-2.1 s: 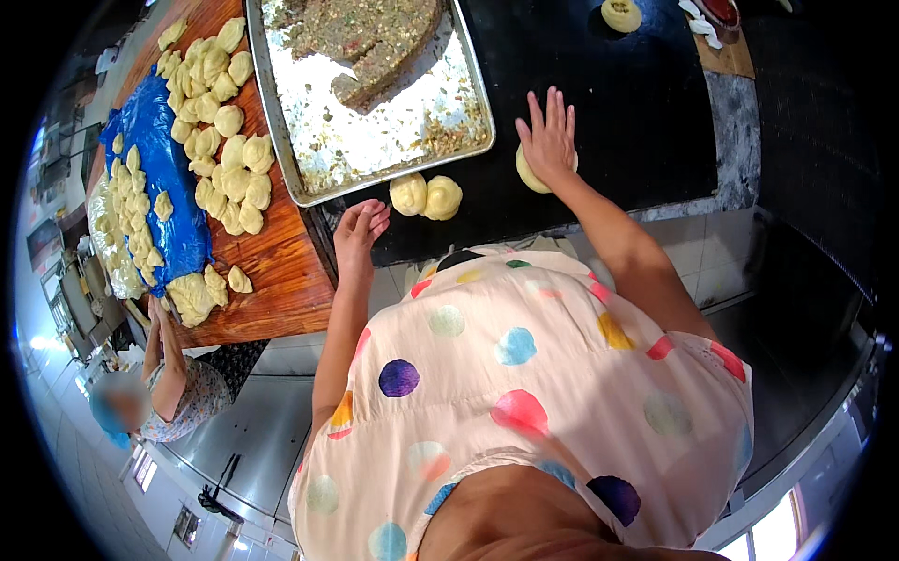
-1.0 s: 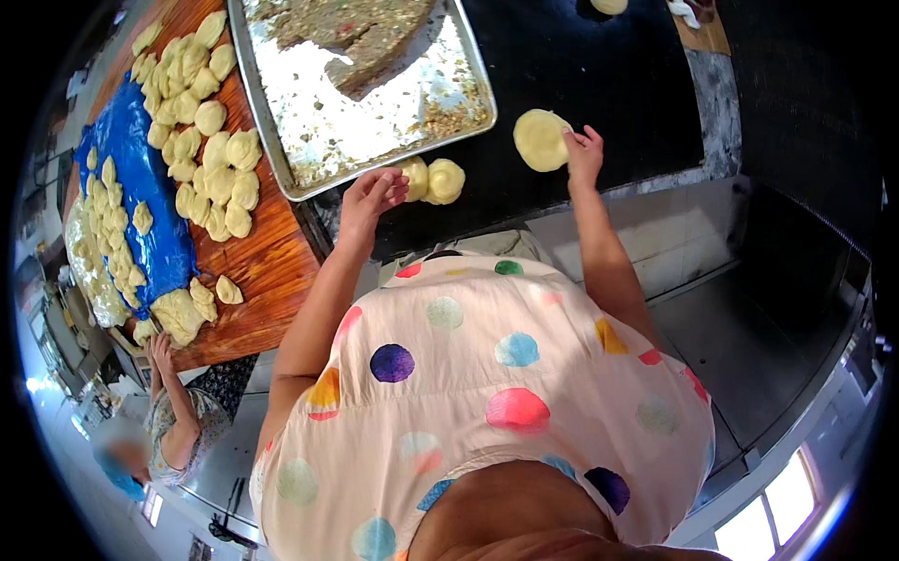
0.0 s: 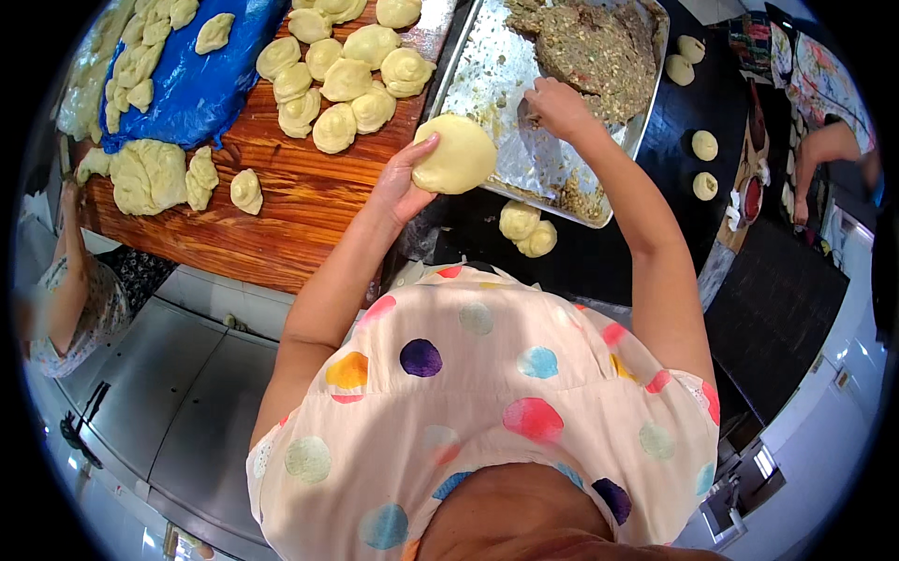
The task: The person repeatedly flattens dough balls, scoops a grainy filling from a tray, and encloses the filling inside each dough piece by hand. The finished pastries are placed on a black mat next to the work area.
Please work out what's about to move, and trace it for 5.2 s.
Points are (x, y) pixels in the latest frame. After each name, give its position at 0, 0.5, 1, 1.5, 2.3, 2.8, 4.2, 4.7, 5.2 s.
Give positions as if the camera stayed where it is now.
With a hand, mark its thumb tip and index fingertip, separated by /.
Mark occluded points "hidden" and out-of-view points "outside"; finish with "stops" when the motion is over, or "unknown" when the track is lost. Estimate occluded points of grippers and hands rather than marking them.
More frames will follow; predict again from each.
pale yellow dough piece: (454, 154) (517, 131) (588, 160) (594, 165) (620, 160) (596, 167) (603, 165) (624, 180) (629, 183)
lump of grainy brown filling: (532, 112) (528, 136) (592, 171) (589, 171) (623, 159) (593, 164) (605, 158) (629, 174) (635, 178)
left hand: (436, 133)/(454, 128) (518, 110)/(533, 108) (595, 154)/(589, 137) (592, 144)/(594, 144) (595, 97)/(622, 123) (593, 123)/(607, 136) (601, 120)/(611, 124) (638, 116)/(628, 128) (649, 139)/(637, 147)
right hand: (543, 117)/(532, 97) (514, 152)/(540, 108) (629, 155)/(599, 133) (612, 153)/(606, 136) (662, 144)/(636, 129) (634, 160)/(622, 134) (640, 151)/(636, 132) (681, 174)/(645, 151) (630, 196)/(666, 159)

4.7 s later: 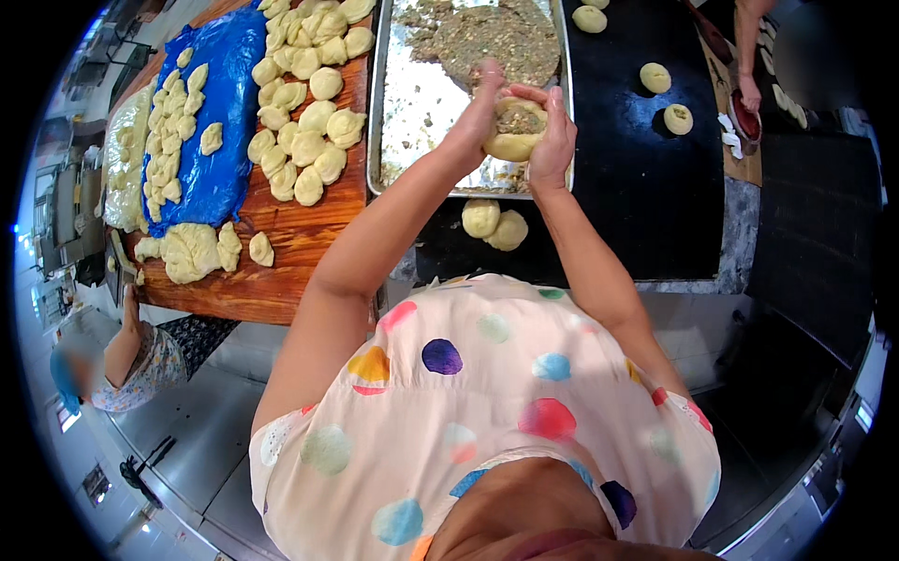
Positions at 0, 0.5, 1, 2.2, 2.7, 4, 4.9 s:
pale yellow dough piece: (515, 129) (507, 125) (539, 147) (559, 167) (579, 165) (557, 167) (545, 185)
lump of grainy brown filling: (517, 121) (512, 119) (549, 153) (569, 167) (598, 163) hidden hidden
left hand: (477, 66)/(512, 85) (499, 78)/(522, 96) (551, 146)/(548, 118) (576, 157)/(576, 144) (578, 132)/(590, 140) (520, 123)/(559, 122) (542, 123)/(576, 146)
right hand: (562, 91)/(517, 92) (498, 134)/(522, 84) (510, 175)/(541, 100) (545, 192)/(575, 124) (569, 175)/(588, 134) (553, 167)/(567, 150) (536, 189)/(561, 150)

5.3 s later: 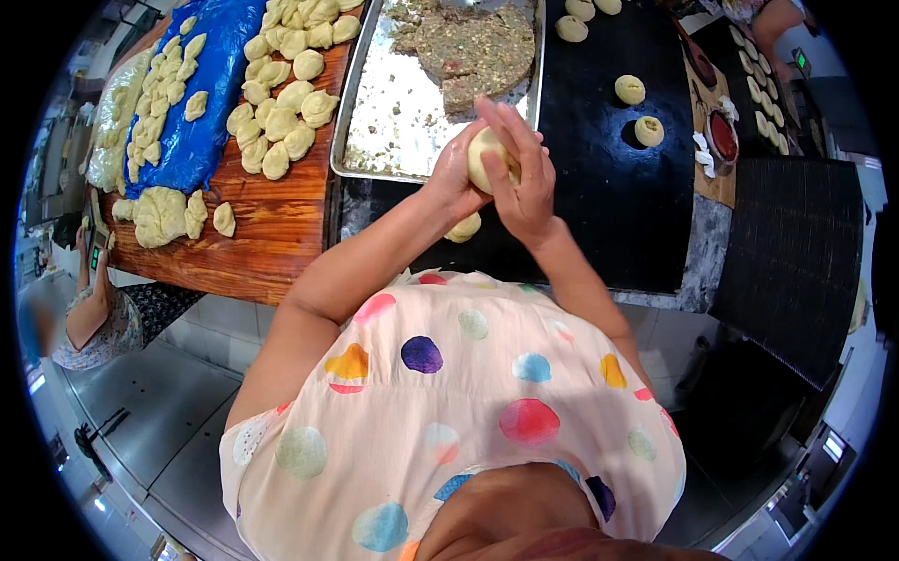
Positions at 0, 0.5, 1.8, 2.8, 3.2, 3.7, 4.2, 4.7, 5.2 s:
pale yellow dough piece: (490, 160) (490, 170) (514, 210) (597, 73) stops
pale yellow dough piece: (464, 227) (464, 227) (464, 227) (464, 227) (453, 233) (544, 243) (531, 242) (542, 241) (541, 240)
left hand: (490, 119)/(519, 124) (482, 121)/(516, 128) (533, 164)/(547, 172) (423, 197)/(412, 199) (414, 200)/(419, 203) (399, 200)/(402, 198) (408, 201)/(415, 203) (419, 212)/(427, 217) (443, 208)/(449, 215)
right hand: (480, 158)/(500, 116) (508, 156)/(517, 127) (543, 183)/(536, 173) (509, 211)/(513, 202) (453, 233)/(466, 231) (579, 221)/(590, 223) (548, 204)/(580, 204) (533, 201)/(564, 190) (553, 240)/(562, 247)

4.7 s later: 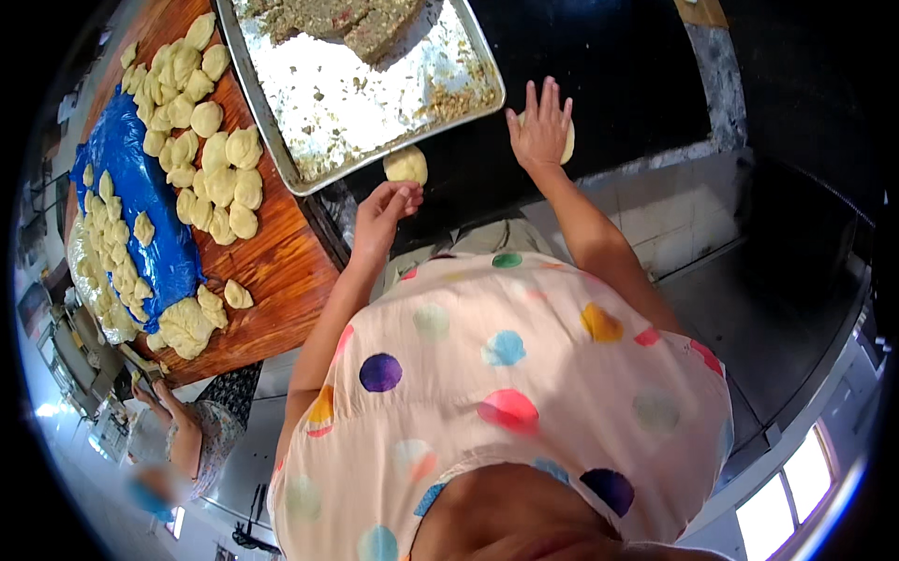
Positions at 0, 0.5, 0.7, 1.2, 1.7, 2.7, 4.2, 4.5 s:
pale yellow dough piece: (548, 139) (546, 134) (546, 137) (350, 169) (354, 166) (348, 92) (400, 77) (373, 86)
lump of grainy brown filling: hidden hidden hidden hidden (387, 62) (341, 92) (398, 70) hidden
left hand: (404, 186)/(415, 183) (425, 168)/(436, 169) (446, 150)/(458, 149) (309, 173)/(330, 156) (314, 177)/(332, 152) (308, 91)/(324, 70) (307, 62)/(376, 45) (324, 78)/(351, 68)
right hand: (518, 103)/(545, 77) (559, 130)/(572, 133) (551, 139)/(563, 140) (370, 64)/(350, 55) (385, 57)/(380, 54) (359, 55)/(348, 43) (411, 27)/(384, 37) (340, 84)/(334, 72)

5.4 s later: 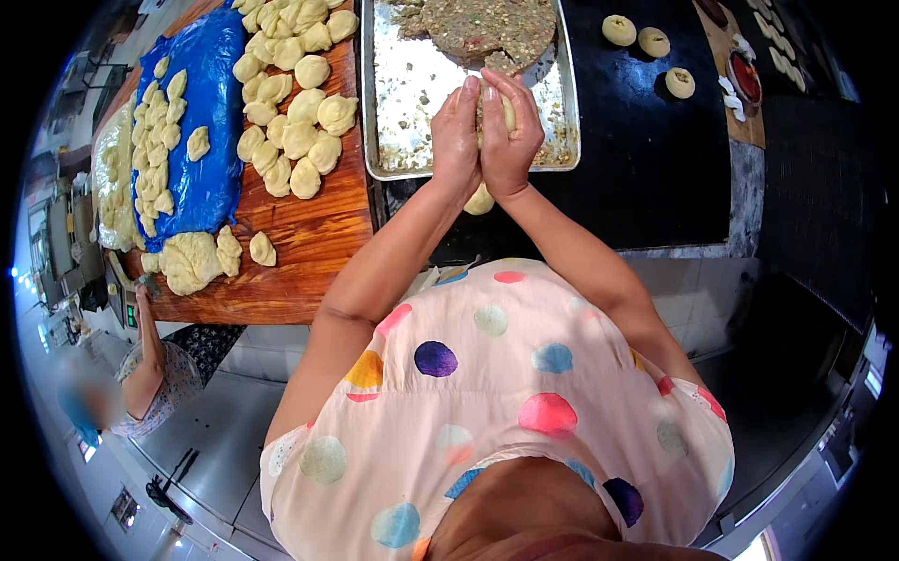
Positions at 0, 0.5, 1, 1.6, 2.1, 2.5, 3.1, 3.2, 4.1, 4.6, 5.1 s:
pale yellow dough piece: (494, 119) (496, 109) (508, 92) (527, 144) (524, 135) (534, 154) (535, 140) (537, 141) (578, 140) (603, 158) (616, 154)
lump of grainy brown filling: hidden (496, 103) (513, 86) (532, 145) (531, 136) (538, 151) (545, 128) (547, 124) (583, 134) (608, 148) (631, 150)
left hand: (464, 81)/(487, 83) (470, 76)/(500, 80) (486, 66)/(503, 69) (540, 133)/(541, 105) (534, 124)/(540, 108) (547, 171)/(554, 129) (525, 94)/(537, 83) (520, 88)/(543, 89) (541, 77)/(581, 90) (580, 90)/(607, 106) (549, 69)/(615, 94)
right hand: (492, 93)/(486, 78) (525, 79)/(506, 72) (471, 126)/(519, 55) (494, 172)/(525, 72) (503, 164)/(529, 87) (511, 180)/(530, 96) (544, 116)/(540, 81) (540, 120)/(540, 79) (559, 176)/(585, 127) (601, 163)/(614, 140) (599, 182)/(629, 122)

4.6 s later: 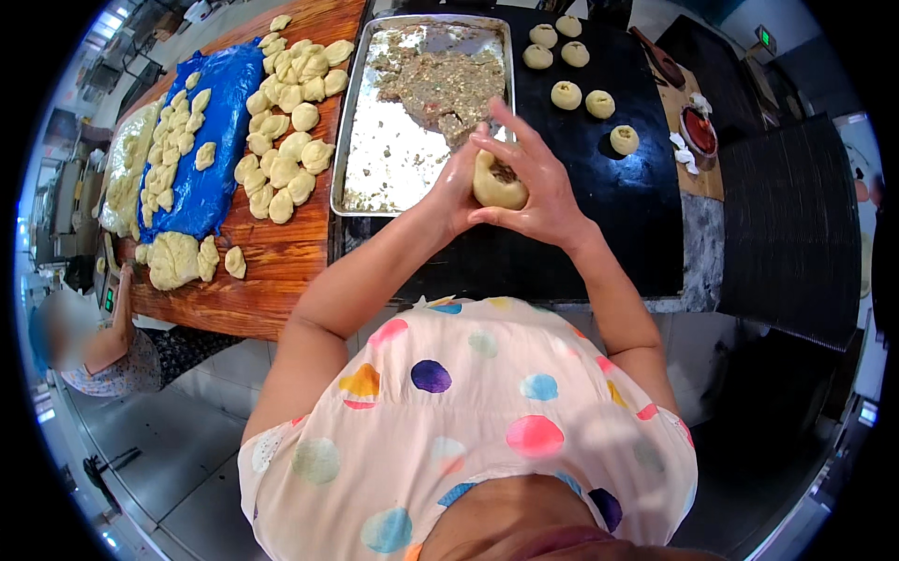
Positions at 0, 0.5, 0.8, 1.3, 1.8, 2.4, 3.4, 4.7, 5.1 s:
pale yellow dough piece: (499, 180) (507, 173) (511, 169) (491, 163) (524, 162) (521, 166) (540, 163) (593, 137) hidden
pale yellow dough piece: (422, 240) (422, 240) (422, 240) (422, 240) (422, 240) (422, 240) hidden (451, 242) (538, 261)
lump of grainy brown filling: (503, 171) (520, 169) (534, 165) (495, 158) hidden hidden hidden hidden hidden
left hand: (487, 129)/(513, 142) (456, 111)/(521, 131) (449, 106)/(515, 117) (464, 100)/(521, 126) (491, 117)/(535, 127) (512, 114)/(543, 130) (498, 129)/(527, 151) (452, 241)/(447, 244) (506, 267)/(507, 268)
right hand: (486, 177)/(491, 152) (474, 185)/(499, 135) (498, 155)/(509, 152) (468, 167)/(515, 107) (504, 152)/(520, 147) (508, 160)/(515, 115) (552, 142)/(534, 141) (566, 233)/(563, 224) (579, 257)/(583, 251)

